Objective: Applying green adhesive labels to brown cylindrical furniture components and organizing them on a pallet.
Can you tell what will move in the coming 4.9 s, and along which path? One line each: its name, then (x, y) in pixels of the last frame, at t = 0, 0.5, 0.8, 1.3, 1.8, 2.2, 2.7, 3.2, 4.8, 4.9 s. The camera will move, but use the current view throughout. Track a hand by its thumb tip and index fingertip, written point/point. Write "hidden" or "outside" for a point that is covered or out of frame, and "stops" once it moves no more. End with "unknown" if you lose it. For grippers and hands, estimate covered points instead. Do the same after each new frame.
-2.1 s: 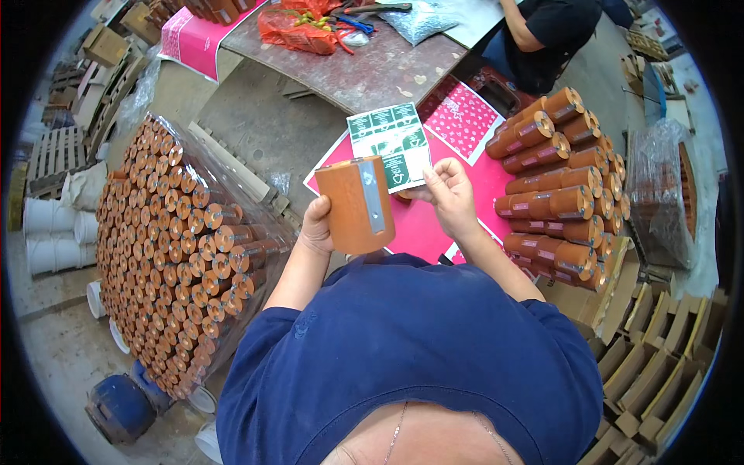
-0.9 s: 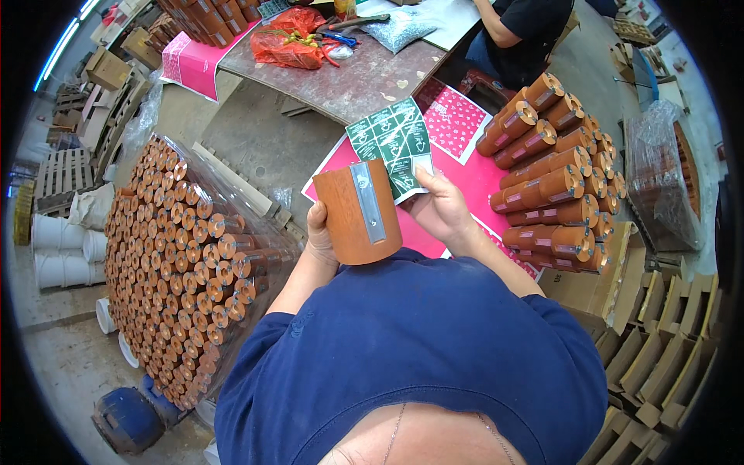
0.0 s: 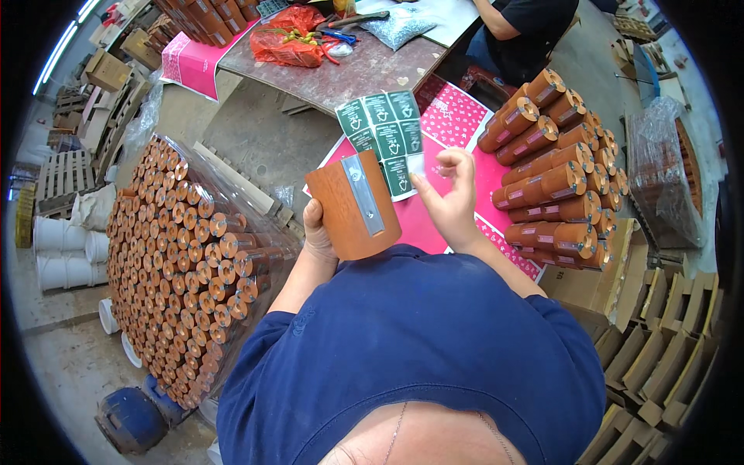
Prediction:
brown cylinder with metal strips: (353, 206) (351, 203) (355, 208) (356, 207) (357, 200) (365, 185) (369, 186) (370, 183) (364, 194) (365, 194)
sheet of green labels: (382, 139) (366, 131) (362, 131) (380, 134) (385, 136) (372, 137) (366, 135) (365, 132) (360, 140) (361, 139)
green adhesive label: (398, 177) (389, 169) (391, 171) (396, 173) (416, 165) (404, 165) (376, 169) (374, 165) (381, 192) (379, 189)
green adhesive label: (410, 137) (393, 128) (388, 128) (407, 135) (408, 134) hidden hidden hidden hidden hidden
left hand: (305, 198)/(358, 168) (302, 196)/(355, 163) (312, 204)/(356, 169) (315, 203)/(362, 173) (327, 192)/(363, 166) (346, 171)/(368, 158) (362, 174)/(372, 161) (362, 169)/(374, 158) (345, 179)/(366, 164) (346, 180)/(365, 166)
right hand: (417, 174)/(435, 160) (403, 193)/(408, 182) (405, 196)/(407, 189) (411, 185)/(413, 182) (426, 166)/(421, 167) (413, 176)/(419, 172) (395, 193)/(393, 185) (392, 196)/(391, 187) (381, 181)/(386, 160) (375, 178)/(383, 157)

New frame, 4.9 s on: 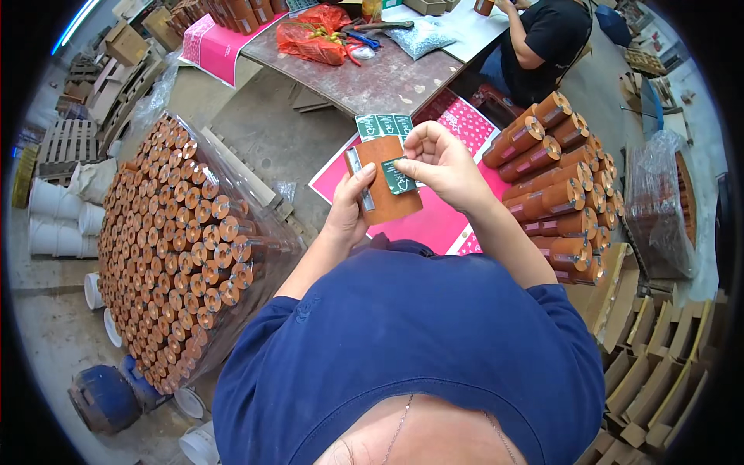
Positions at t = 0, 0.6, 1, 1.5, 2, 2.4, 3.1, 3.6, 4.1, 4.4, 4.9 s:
brown cylinder with metal strips: (384, 181) (380, 182) (380, 181) (381, 186) (386, 190) (393, 194) (423, 214) (437, 198) (432, 201) hidden hidden
sheet of green labels: (386, 129) (383, 125) (380, 126) (381, 130) (396, 132) (404, 135) (414, 156) (348, 176) (397, 174) (470, 187) (513, 193)
green adhesive label: (400, 176) (395, 178) (394, 179) (394, 184) (395, 188) (399, 187) (429, 230) hidden hidden hidden hidden
green adhesive label: hidden hidden hidden hidden hidden hidden hidden (338, 195) (383, 194) (446, 201) (487, 204)
green adhesive label: hidden hidden hidden hidden hidden hidden hidden (361, 171) (412, 176) (488, 195) (533, 202)
left hand: (369, 164)/(385, 156) (375, 171)/(380, 154) (383, 178)/(380, 154) (387, 183)/(382, 158) (385, 184)/(390, 161) (373, 165)/(400, 162) (393, 183)/(395, 179) (343, 196)/(329, 185) (383, 191)/(384, 184) (450, 198)/(453, 189) (483, 214)/(485, 210)
right hand: (398, 164)/(406, 147) (395, 166)/(405, 147) (394, 165)/(407, 149) (393, 170)/(407, 156) (395, 173)/(418, 139) (385, 196)/(415, 138) (424, 213)/(428, 169) (428, 211)/(446, 191) (452, 206)/(460, 201) (504, 218)/(504, 212) (524, 209)/(534, 198)

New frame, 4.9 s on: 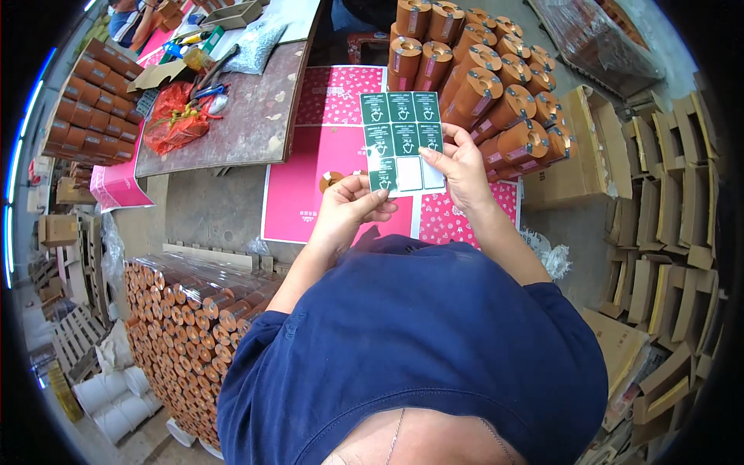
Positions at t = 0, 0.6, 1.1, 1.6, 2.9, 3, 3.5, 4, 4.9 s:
brown cylinder with metal strips: (523, 141) (523, 141) (523, 141) (523, 141) (523, 141) (523, 141) (523, 141) (525, 140) (351, 188)
sheet of green labels: (402, 143) (368, 157) (349, 161) (344, 169) (354, 144) (365, 150) (394, 167) (379, 165) (385, 166)
green adhesive label: (382, 174) (377, 167) hidden hidden (354, 162) (361, 164) (468, 148) (444, 145) (378, 141)
green adhesive label: (430, 137) hidden hidden hidden hidden hidden (411, 158) (388, 159) hidden
left hand: (382, 190)/(384, 183) (373, 180)/(381, 176) (372, 184)/(372, 184) (355, 190)/(354, 198) (361, 168)/(372, 176) (367, 174)/(376, 177) (396, 193)/(396, 184) (389, 188)/(385, 177) (330, 198)/(354, 167)
right hand: (425, 150)/(433, 128) (399, 178)/(399, 160) (389, 184)/(387, 175) (388, 173)/(389, 169) (375, 186)/(374, 171) (378, 182)/(382, 164) (473, 154)/(482, 153) (517, 163)/(519, 159) (387, 140)/(383, 137)

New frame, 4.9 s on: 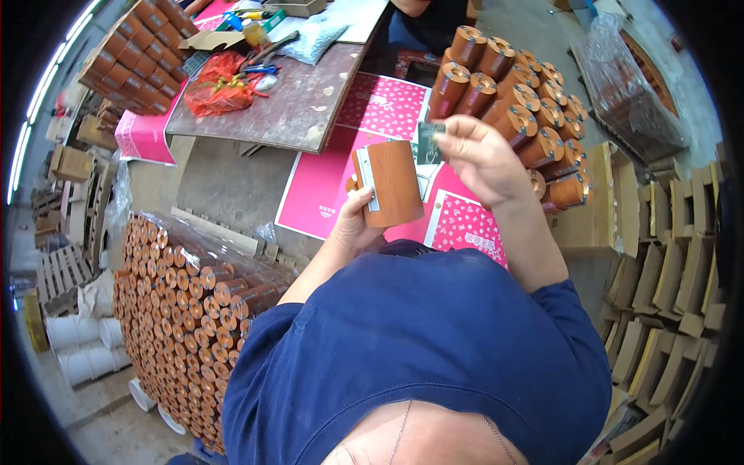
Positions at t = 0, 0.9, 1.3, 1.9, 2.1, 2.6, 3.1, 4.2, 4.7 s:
brown cylinder with metal strips: (389, 184) (380, 182) (375, 180) (373, 179) (370, 179) (367, 176) (378, 186) (389, 151) (377, 165)
sheet of green labels: (423, 172) (403, 140) (396, 138) (381, 134) (376, 135) (394, 140) (403, 146) (273, 211) (288, 221)
green adhesive label: (430, 143) (395, 179) (392, 180) (392, 174) (390, 175) (378, 174) (387, 185) hidden hidden
green adhesive label: hidden hidden hidden hidden hidden hidden hidden (286, 200) (306, 219)
left hand: (369, 187)/(393, 167) (363, 180)/(390, 161) (361, 182)/(384, 164) (361, 180)/(382, 164) (359, 180)/(377, 163) (348, 175)/(380, 154) (356, 181)/(385, 167) (275, 234)/(239, 207) (269, 229)/(270, 216)
right hand: (438, 143)/(435, 140) (398, 173)/(405, 177) (395, 176)/(403, 179) (386, 177)/(401, 173) (382, 176)/(403, 151) (368, 197)/(409, 128) (382, 188)/(415, 126) (384, 168)/(400, 140) (392, 173)/(400, 161)

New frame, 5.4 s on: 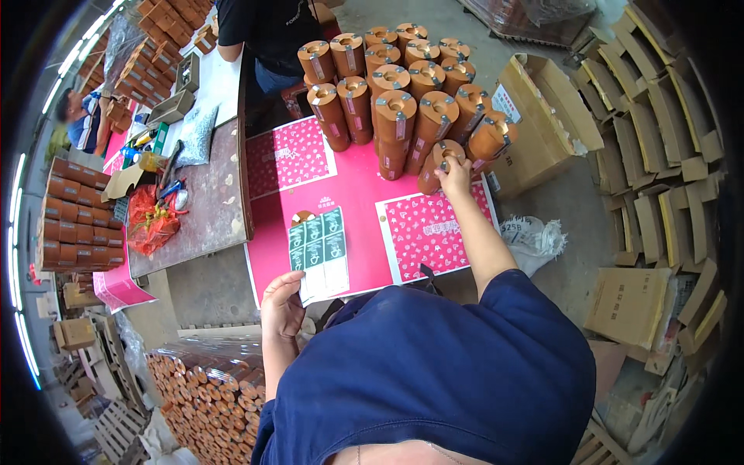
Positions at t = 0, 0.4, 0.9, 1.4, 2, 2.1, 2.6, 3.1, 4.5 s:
brown cylinder with metal strips: (444, 160) (403, 216) (296, 338) (274, 366) (274, 360) (273, 358) (277, 356) (271, 363) (271, 367)
sheet of green labels: (319, 255) (291, 236) (281, 267) (260, 290) (249, 292) (249, 291) (254, 290) (239, 300) (242, 301)
green adhesive label: (334, 246) (322, 252) (302, 262) (277, 275) (272, 286) (271, 287) (276, 283) (257, 287) (259, 302)
left hand: (295, 283)/(298, 271) (332, 274)/(303, 250) (280, 352)/(288, 288) (271, 390)/(263, 314) (277, 383)/(264, 307) (277, 382)/(265, 307) (272, 380)/(265, 307) (270, 389)/(258, 312) (269, 397)/(265, 313)
right hand: (436, 173)/(447, 157) (404, 215)/(411, 197) (295, 294)/(284, 267) (282, 281)/(275, 264) (278, 280)/(272, 272) (280, 280)/(274, 270) (280, 269)/(277, 257) (284, 299)/(274, 287) (290, 308)/(279, 292)

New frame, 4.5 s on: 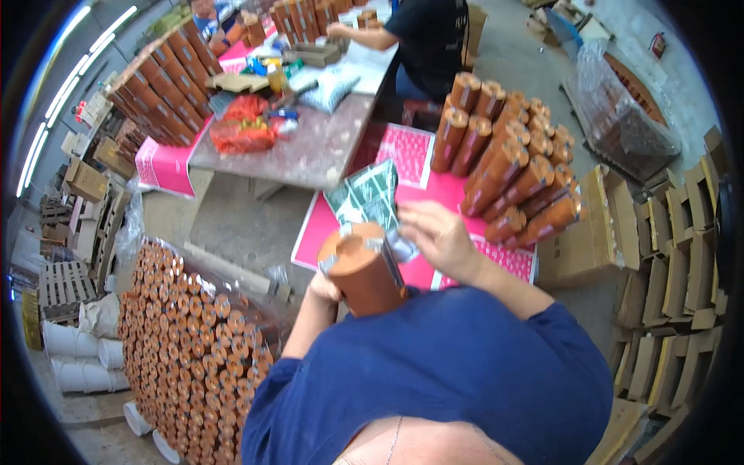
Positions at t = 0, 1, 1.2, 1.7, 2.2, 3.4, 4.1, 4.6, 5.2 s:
brown cylinder with metal strips: (363, 270) (367, 265) (363, 268) (363, 271) (363, 267) (370, 257) (370, 244) (368, 247) hidden
sheet of green labels: (370, 203) (370, 202) (367, 205) (367, 206) (384, 205) (389, 207) (377, 193) (377, 193) hidden
green adhesive label: (385, 213) (383, 212) (379, 210) (378, 214) (392, 211) (464, 140) (374, 221) (370, 233) (372, 233)
left hand: (334, 300)/(372, 230) (348, 294)/(379, 229) (343, 306)/(368, 228) (343, 309)/(370, 231) (344, 281)/(372, 233) (344, 246)/(372, 227) (347, 229)/(370, 213) (347, 234)/(371, 217) unknown
right hand: (404, 233)/(404, 215) (410, 220)/(409, 216) (411, 225)/(406, 214) (408, 224)/(407, 218) (418, 217)/(420, 212) (480, 146)/(464, 147) (387, 236)/(387, 231) (385, 246)/(386, 242) (385, 249)/(387, 247)

